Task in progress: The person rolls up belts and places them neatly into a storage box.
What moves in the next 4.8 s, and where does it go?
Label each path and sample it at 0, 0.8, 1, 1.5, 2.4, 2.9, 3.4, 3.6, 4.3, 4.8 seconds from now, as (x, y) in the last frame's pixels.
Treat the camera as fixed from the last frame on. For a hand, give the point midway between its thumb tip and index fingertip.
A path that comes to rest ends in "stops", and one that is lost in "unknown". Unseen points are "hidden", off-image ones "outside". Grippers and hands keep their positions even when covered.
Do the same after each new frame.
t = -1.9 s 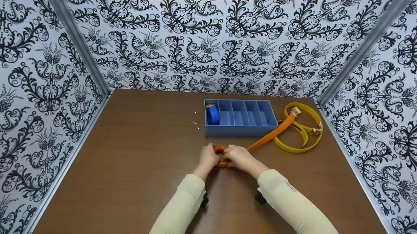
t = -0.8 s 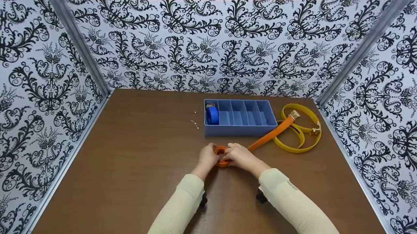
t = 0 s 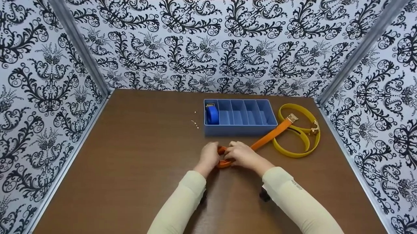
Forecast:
orange belt: (223, 157) (223, 156) (224, 156) (226, 156) (226, 155) (225, 156) (225, 155) (224, 156) (214, 157) (213, 158)
left hand: (219, 153) (219, 152) (219, 152) (221, 152) (221, 152) (219, 152) (219, 152) (218, 152) (206, 153) (205, 153)
right hand: (227, 165) (227, 165) (232, 161) (256, 151) (273, 146) (273, 147) (276, 148) (278, 149) (272, 159) (272, 167)

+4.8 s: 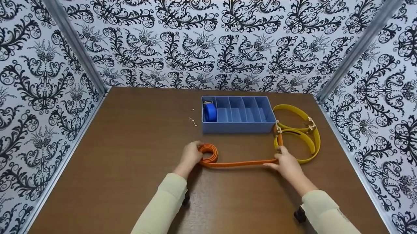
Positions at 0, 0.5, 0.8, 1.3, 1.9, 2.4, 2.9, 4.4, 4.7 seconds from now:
orange belt: (210, 155) (214, 155) (214, 155) (211, 158) (211, 159) (211, 159) (211, 159) (220, 161) (218, 158)
left hand: (203, 151) (206, 151) (206, 151) (203, 154) (203, 154) (203, 154) (205, 155) (217, 153) (216, 152)
right hand: (271, 164) (272, 154) (272, 153) (272, 159) (266, 159) (240, 167) (235, 167) (225, 167) (221, 166)

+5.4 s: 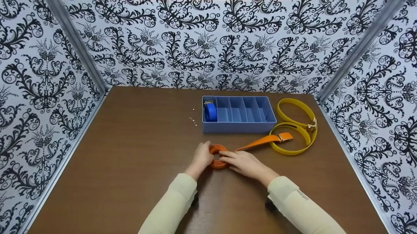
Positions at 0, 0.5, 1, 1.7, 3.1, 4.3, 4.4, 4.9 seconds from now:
orange belt: (218, 157) (219, 157) (221, 157) (222, 157) (208, 157) (218, 159) stops
left hand: (213, 153) (217, 151) (217, 152) (217, 152) (202, 151) (216, 151) (216, 150) (218, 148)
right hand: (225, 165) (223, 165) (225, 162) (253, 152) (241, 158) (228, 147) (226, 147) (223, 157)

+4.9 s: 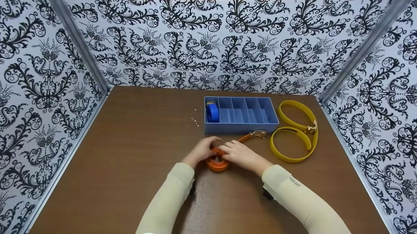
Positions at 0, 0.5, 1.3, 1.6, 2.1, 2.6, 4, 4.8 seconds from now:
left hand: (220, 149) (216, 149) (218, 157) (220, 156) (220, 154) (222, 155) (216, 156) (218, 168)
right hand: (225, 158) (226, 159) (229, 163) (225, 165) (230, 168) (232, 164) (228, 165) (228, 166)

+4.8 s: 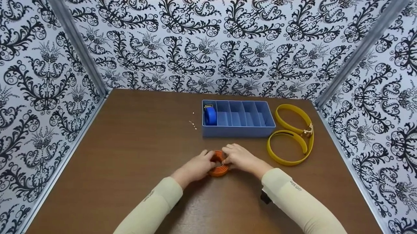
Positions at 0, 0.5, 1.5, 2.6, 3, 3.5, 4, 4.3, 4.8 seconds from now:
orange belt: (219, 164) (216, 159) (217, 150) (226, 133) (230, 118) (227, 107) (225, 108) (224, 110) (223, 111)
left hand: (215, 171) (211, 165) (216, 160) (226, 146) (229, 133) (217, 120) (212, 123) stops
right hand: (225, 168) (225, 153) (224, 141) (232, 138) (230, 122) (228, 112) (226, 116) (225, 117) (224, 119)

